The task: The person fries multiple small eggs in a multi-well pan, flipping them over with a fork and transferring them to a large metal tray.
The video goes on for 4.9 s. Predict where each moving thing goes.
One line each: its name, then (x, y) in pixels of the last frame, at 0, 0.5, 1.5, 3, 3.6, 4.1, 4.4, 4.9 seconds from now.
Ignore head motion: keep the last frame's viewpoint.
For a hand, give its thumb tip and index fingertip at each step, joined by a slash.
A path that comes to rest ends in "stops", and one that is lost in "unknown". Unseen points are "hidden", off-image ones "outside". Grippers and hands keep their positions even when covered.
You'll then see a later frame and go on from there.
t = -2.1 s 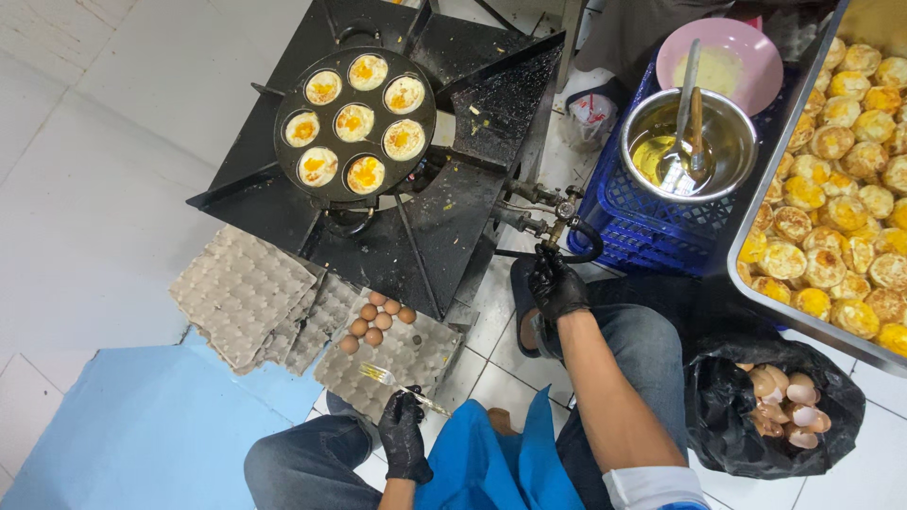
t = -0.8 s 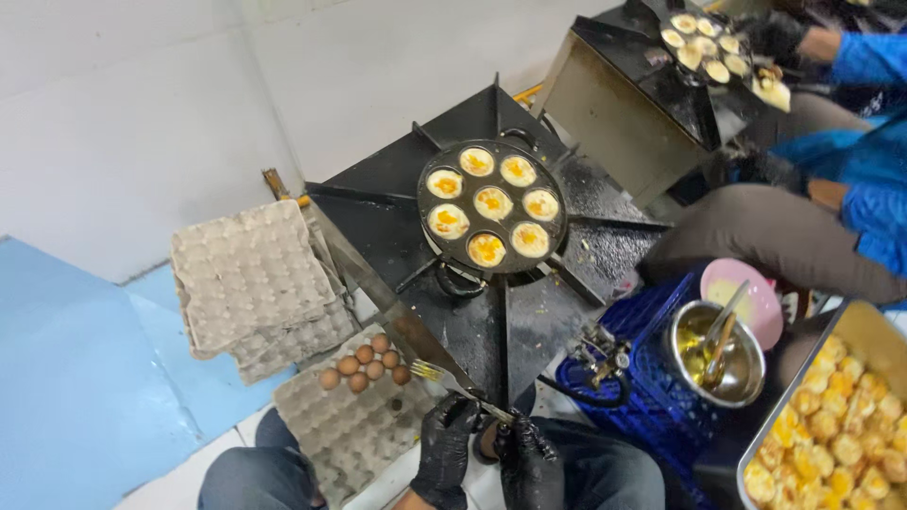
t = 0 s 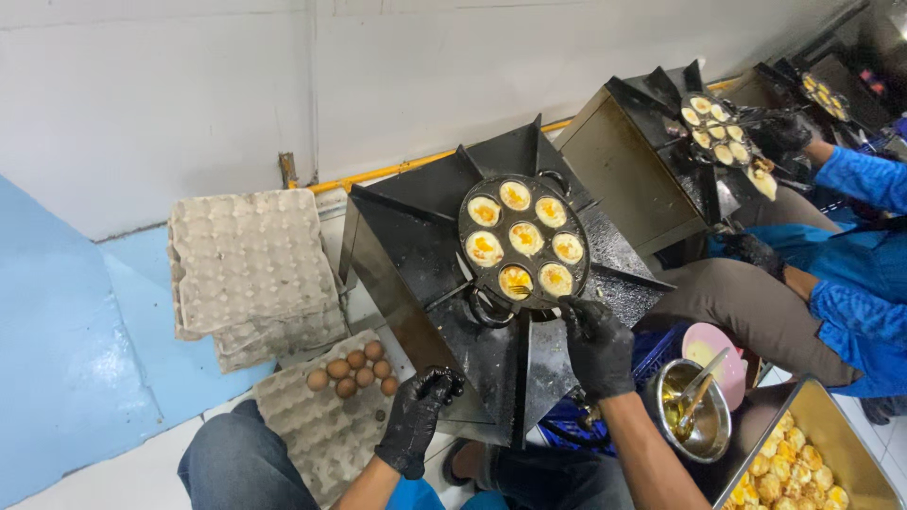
metal fork: (553, 300) (593, 296) (568, 299) (633, 292) (640, 280) (624, 283) (617, 282) (599, 269)
left hand: (446, 384)/(457, 383) (436, 378)/(448, 377) (440, 380)/(450, 378) (476, 331)/(482, 323) (481, 332)/(488, 323) (481, 336)/(489, 330) (487, 335)/(496, 333) (474, 321)/(484, 315)
right hand: (567, 312)/(569, 299) (630, 301)/(622, 298) (607, 300)/(598, 298) (678, 297)/(670, 298) (672, 297)/(666, 292) (646, 282)/(644, 277) (640, 283)/(638, 278) (606, 274)/(604, 266)

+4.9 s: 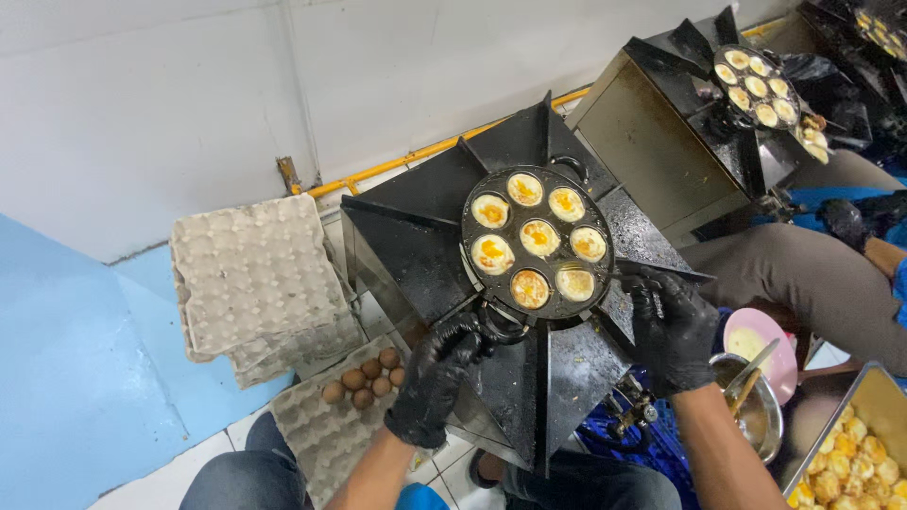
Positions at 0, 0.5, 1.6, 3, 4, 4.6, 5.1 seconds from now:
metal fork: (619, 276) (522, 255) (568, 252) (549, 201) (541, 217) (585, 240) (594, 245)
left hand: (476, 341)/(488, 332) (438, 330)/(448, 328) (434, 329)/(442, 324) (433, 322)/(438, 315) (433, 322)/(439, 318) (438, 326)/(445, 321) (439, 332)/(448, 326)
right hand: (628, 283)/(624, 273) (551, 255)/(543, 248) (595, 259)/(589, 247) (579, 193)/(572, 193) (587, 207)/(574, 213) (606, 246)/(601, 234) (632, 239)/(620, 243)

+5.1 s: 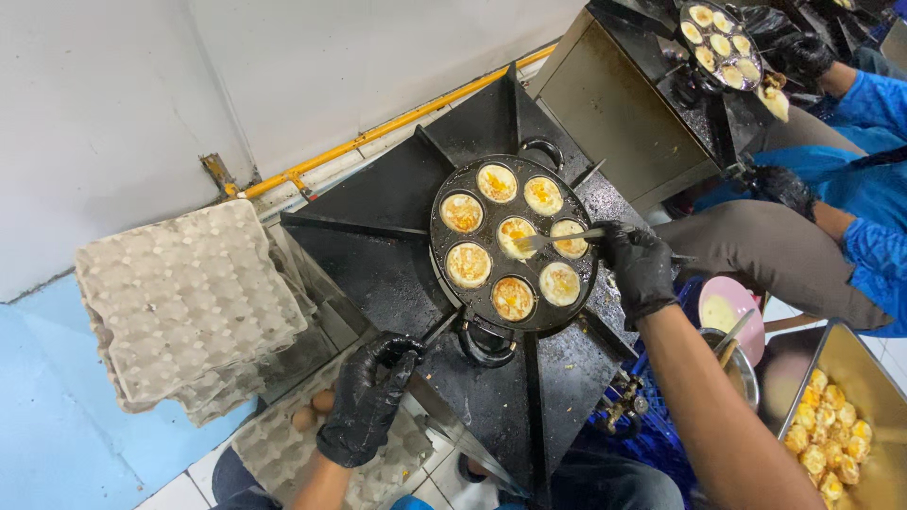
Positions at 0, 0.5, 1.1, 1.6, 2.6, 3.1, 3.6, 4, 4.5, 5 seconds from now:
metal fork: (570, 237) (572, 237) (574, 235) (585, 228) (607, 223) (603, 220) (571, 235) stops
right hand: (610, 228)/(597, 232) (612, 229)/(600, 229) (617, 230)/(606, 230) (628, 222)/(616, 223) (657, 218)/(642, 219) (650, 217)/(641, 210) (600, 234)/(594, 227) (607, 225)/(600, 228) (608, 223)/(600, 226) (593, 239)/(585, 229)

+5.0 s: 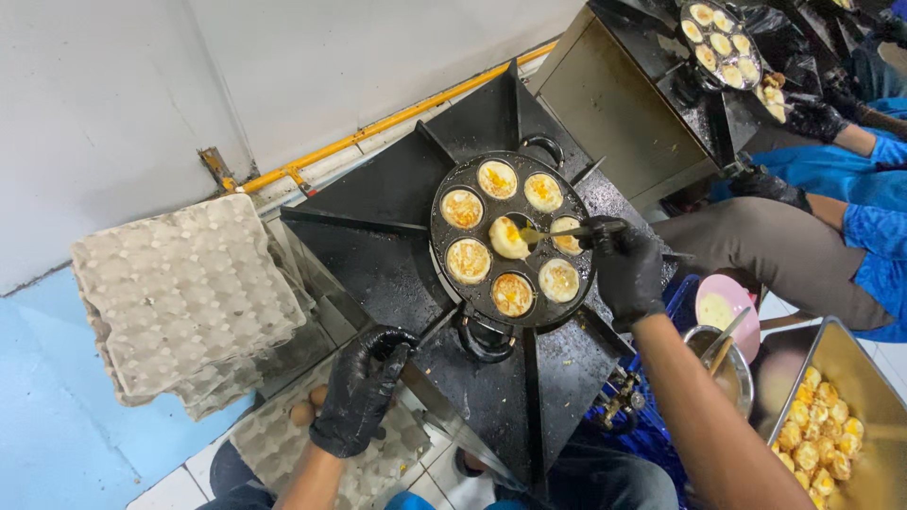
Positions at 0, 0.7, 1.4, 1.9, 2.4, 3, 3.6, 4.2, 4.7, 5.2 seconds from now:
metal fork: (570, 232) (716, 411) (672, 399) (601, 398) (512, 397) (402, 405) (394, 404) (389, 399) (444, 404) (503, 409)
wooden-handled oil brush: (719, 357) (719, 357) (708, 357) (694, 375) (761, 326) (544, 228) (542, 212) (540, 207) (615, 209) (692, 377)
left hand: (406, 349)/(413, 341) (599, 417)/(593, 384) (667, 428)/(667, 411) (607, 442)/(613, 429) (531, 440)/(531, 412) (420, 427)/(419, 409) (408, 428)/(409, 408) (402, 426)/(401, 409) (415, 426)/(416, 408) (524, 447)/(521, 427)
right hand: (593, 237)/(585, 227) (692, 417)/(702, 386) (744, 354)/(735, 346) (728, 375)/(727, 373) (810, 363)/(803, 360) (556, 240)/(554, 223) (551, 210)/(551, 211) (548, 204)/(554, 211) (646, 216)/(634, 216) (693, 383)/(702, 380)

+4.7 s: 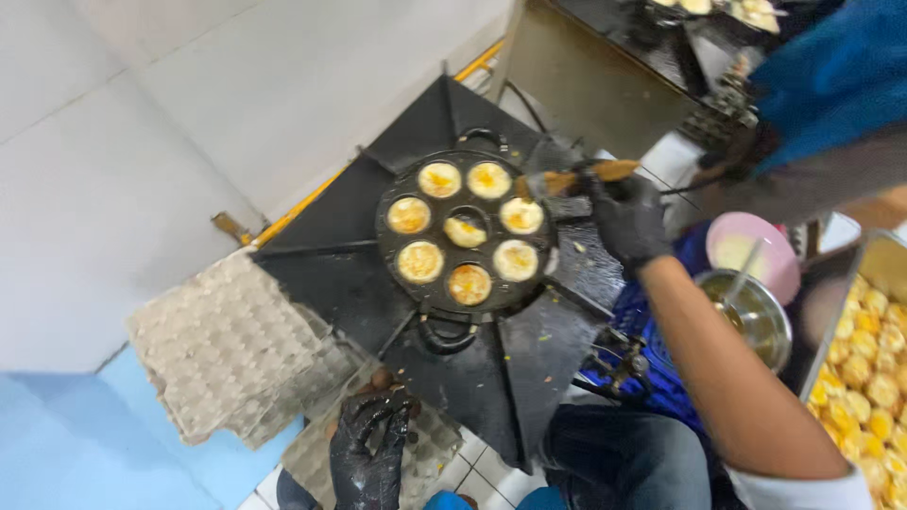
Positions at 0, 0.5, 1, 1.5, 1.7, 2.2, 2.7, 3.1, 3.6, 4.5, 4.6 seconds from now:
metal fork: (420, 396) (470, 393) (525, 389) (482, 234) (491, 215) (511, 197) (503, 191) (511, 214) (533, 196) (565, 161) (579, 152)
wooden-handled oil brush: (574, 178) (731, 329) hidden hidden hidden hidden hidden hidden hidden hidden hidden
left hand: (404, 420)/(400, 404) (517, 425)/(513, 407) (525, 400)/(522, 387) (368, 376)/(364, 353) (362, 378)/(359, 357) (365, 379)/(364, 357) (360, 378)/(364, 360) (359, 379)/(361, 364) (360, 378)/(362, 363) (372, 375)/(374, 359) (373, 376)/(374, 358)
right hand: (589, 181)/(583, 183) (716, 334)/(729, 329) (547, 389)/(532, 374) (497, 242)/(492, 229) (513, 222)/(506, 210) (539, 206)/(529, 190) (530, 191)/(522, 183) (559, 196)/(554, 200) (567, 183)/(562, 181) (610, 142)/(606, 146) (621, 141)/(615, 144)

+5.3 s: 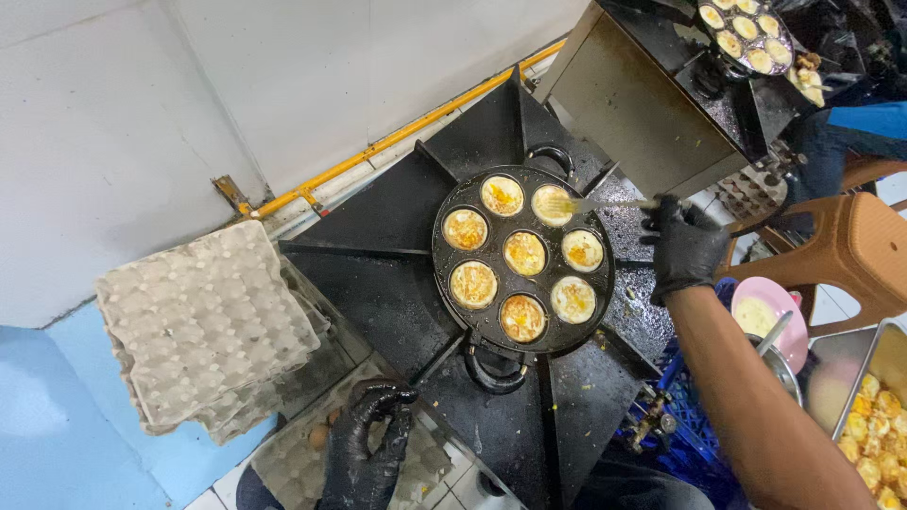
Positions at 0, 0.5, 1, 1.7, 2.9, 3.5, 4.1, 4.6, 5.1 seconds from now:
metal fork: (607, 204) (609, 188) (560, 174) (550, 197) (590, 166) (617, 226) (637, 241) (638, 240) (620, 239)
right hand: (668, 194)/(658, 199) (645, 185)/(645, 185) (608, 162)/(604, 160) (579, 199)/(575, 186) (656, 163)/(643, 161) (659, 223)/(655, 214) (677, 233)/(673, 236) (686, 242)/(679, 235) (666, 223)/(653, 226)

